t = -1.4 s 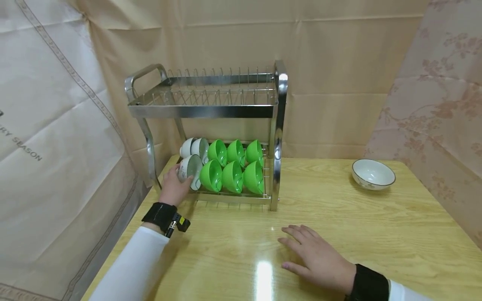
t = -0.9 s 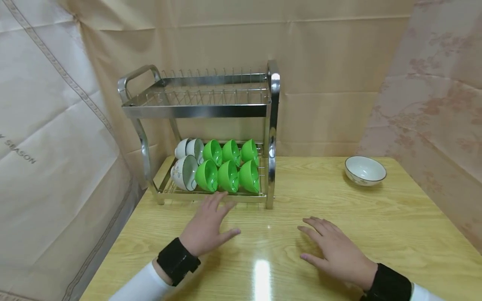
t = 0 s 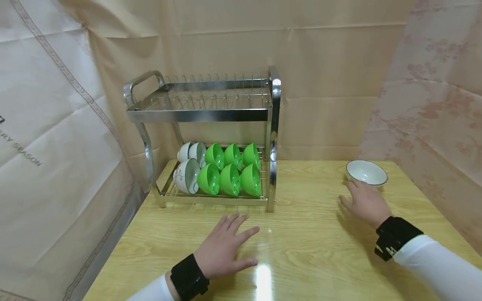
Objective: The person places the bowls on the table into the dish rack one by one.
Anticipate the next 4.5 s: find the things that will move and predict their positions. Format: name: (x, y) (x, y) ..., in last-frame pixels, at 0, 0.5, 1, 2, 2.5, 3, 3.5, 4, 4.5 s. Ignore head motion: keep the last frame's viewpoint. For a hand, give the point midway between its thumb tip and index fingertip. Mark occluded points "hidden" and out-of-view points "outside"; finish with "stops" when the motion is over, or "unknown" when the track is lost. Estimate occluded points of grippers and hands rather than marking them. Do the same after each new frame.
white floral bowl with dark rim: (367, 173) (366, 173) (368, 181) (289, 229) (278, 235) (211, 206) (161, 185) (168, 175) (171, 169)
left hand: (259, 244) (257, 246) (259, 236) (268, 217) (261, 224) (198, 204) (166, 194) (174, 184) (176, 176)
right hand: (342, 192) (362, 187) (360, 196) (300, 256) (290, 258) (282, 245) (283, 246) stops

